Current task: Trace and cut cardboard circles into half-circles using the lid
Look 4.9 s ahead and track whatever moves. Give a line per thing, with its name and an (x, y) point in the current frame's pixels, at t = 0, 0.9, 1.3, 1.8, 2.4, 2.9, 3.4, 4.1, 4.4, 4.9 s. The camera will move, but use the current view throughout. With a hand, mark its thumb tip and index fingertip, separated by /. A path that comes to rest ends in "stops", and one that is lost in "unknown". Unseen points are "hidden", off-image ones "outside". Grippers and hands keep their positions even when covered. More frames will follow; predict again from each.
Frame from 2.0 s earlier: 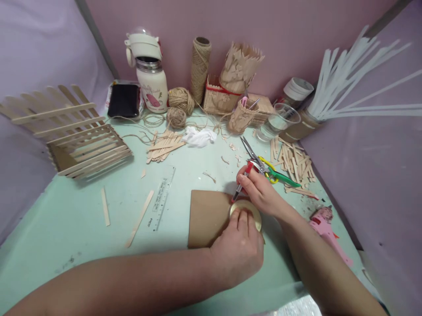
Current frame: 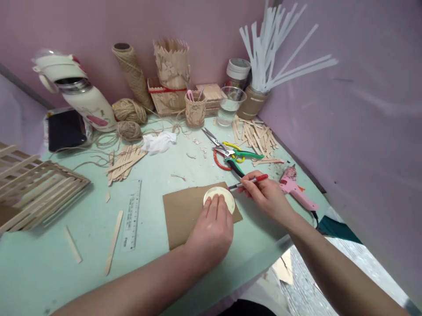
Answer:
red marker pen: (248, 182) (258, 216) (259, 228) (265, 196) (256, 191) (255, 190) (261, 209) (260, 201) (255, 199) (260, 228)
left hand: (225, 218)/(225, 204) (218, 215)/(226, 204) (219, 214)/(226, 204) (214, 211)/(224, 203) (220, 213)/(226, 202) stops
right hand: (242, 180)/(241, 188) (250, 215)/(245, 213) (253, 227)/(247, 224) (259, 194)/(259, 195) (251, 189)/(250, 192) (250, 189)/(250, 191) (258, 206)/(255, 209) (255, 200)/(254, 200) (250, 197)/(250, 198) (254, 223)/(252, 224)

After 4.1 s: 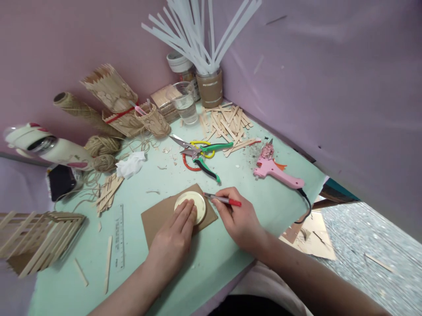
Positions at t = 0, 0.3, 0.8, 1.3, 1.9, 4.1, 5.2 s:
red marker pen: (223, 199) (219, 198) (222, 229) (206, 270) (236, 232) (150, 208) (164, 184)
left hand: (187, 223)/(197, 208) (187, 223)/(198, 208) (187, 224)/(197, 208) (190, 224)/(198, 208) (197, 227)/(199, 216) stops
right hand: (216, 200)/(217, 200) (213, 198)/(213, 199) (216, 226)/(214, 227) (199, 260)/(195, 265) (221, 226)/(225, 228) (151, 214)/(152, 215) (160, 190)/(160, 186)

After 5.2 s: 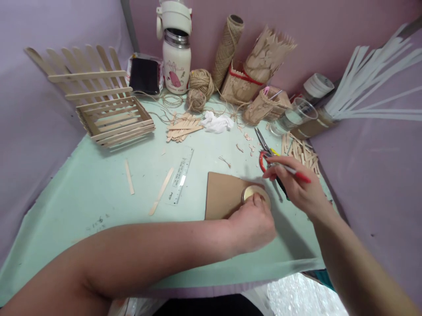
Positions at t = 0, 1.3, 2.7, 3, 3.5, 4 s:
red marker pen: (288, 169) (278, 222) (251, 240) (250, 240) (242, 231) (246, 237)
left hand: (262, 218)/(262, 207) (257, 204)/(259, 205) stops
right hand: (275, 170)/(268, 165) (273, 218)/(270, 204) (247, 226)/(246, 215) (247, 225)/(244, 215) (249, 219)/(241, 226) (254, 227)/(246, 235)

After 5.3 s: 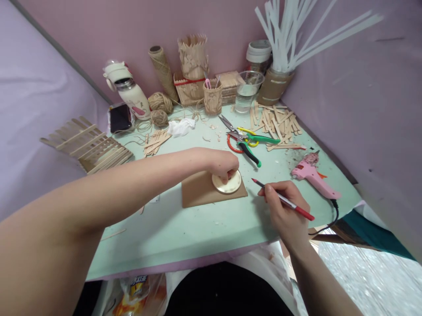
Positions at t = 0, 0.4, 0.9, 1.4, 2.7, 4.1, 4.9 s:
red marker pen: (283, 199) (272, 198) (271, 200) (269, 200) (263, 200) (206, 204) (210, 195)
round cream lid: (227, 180) (230, 177) (197, 162) (189, 179) (198, 184) (191, 187) (195, 186)
left hand: (224, 181)/(227, 180) (233, 184)/(235, 168) (204, 172)/(201, 144) (192, 189)/(193, 166) (202, 195)/(206, 175) (189, 197)/(194, 188) (204, 212)/(206, 193)
right hand: (264, 187)/(262, 192) (259, 189)/(256, 185) (259, 190)/(255, 186) (257, 190)/(254, 184) (251, 192)/(246, 190) (206, 200)/(189, 191) (202, 203)/(195, 195)

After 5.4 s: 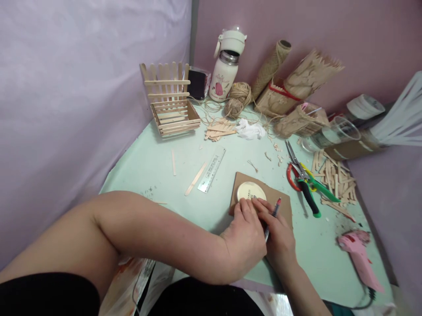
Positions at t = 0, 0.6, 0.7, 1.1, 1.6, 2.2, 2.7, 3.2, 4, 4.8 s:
red marker pen: (272, 219) (272, 220) (272, 220) (298, 225) (308, 225) (272, 219) (276, 222) (299, 188) (242, 166) (239, 168)
left hand: (253, 230)/(258, 211) (253, 228)/(257, 209) (253, 228)/(256, 210) (245, 223)/(250, 207) (248, 223)/(253, 203) (250, 221)/(253, 206) (260, 239)/(260, 202) (262, 242)/(258, 205) (263, 228)/(261, 207) (263, 225)/(260, 205)
right hand: (255, 219)/(249, 207) (256, 219)/(250, 215) (258, 219)/(252, 216) (284, 217)/(288, 213) (296, 217)/(299, 208) (268, 213)/(263, 197) (264, 217)/(259, 198) (280, 180)/(267, 179) (235, 170)/(239, 174) (235, 172)/(240, 176)

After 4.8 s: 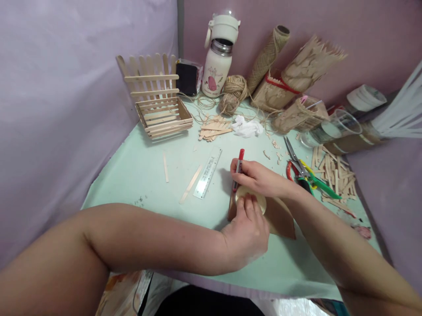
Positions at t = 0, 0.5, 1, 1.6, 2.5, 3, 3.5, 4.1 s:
red marker pen: (237, 171) (254, 165) (276, 170) (296, 193) (292, 235) (312, 244) (275, 218) (273, 219)
left hand: (264, 229)/(260, 208) (266, 248)/(259, 208) (263, 249)/(258, 209) (259, 248)/(257, 206) (257, 244)/(257, 204) (255, 245)/(258, 205) (255, 241)/(258, 203) (255, 201)/(250, 202)
right hand: (233, 176)/(238, 180) (244, 168)/(247, 172) (264, 170)/(267, 178) (281, 188)/(278, 198) (280, 223)/(277, 226) (295, 224)/(288, 219) (269, 213)/(264, 198) (276, 215)/(263, 196)

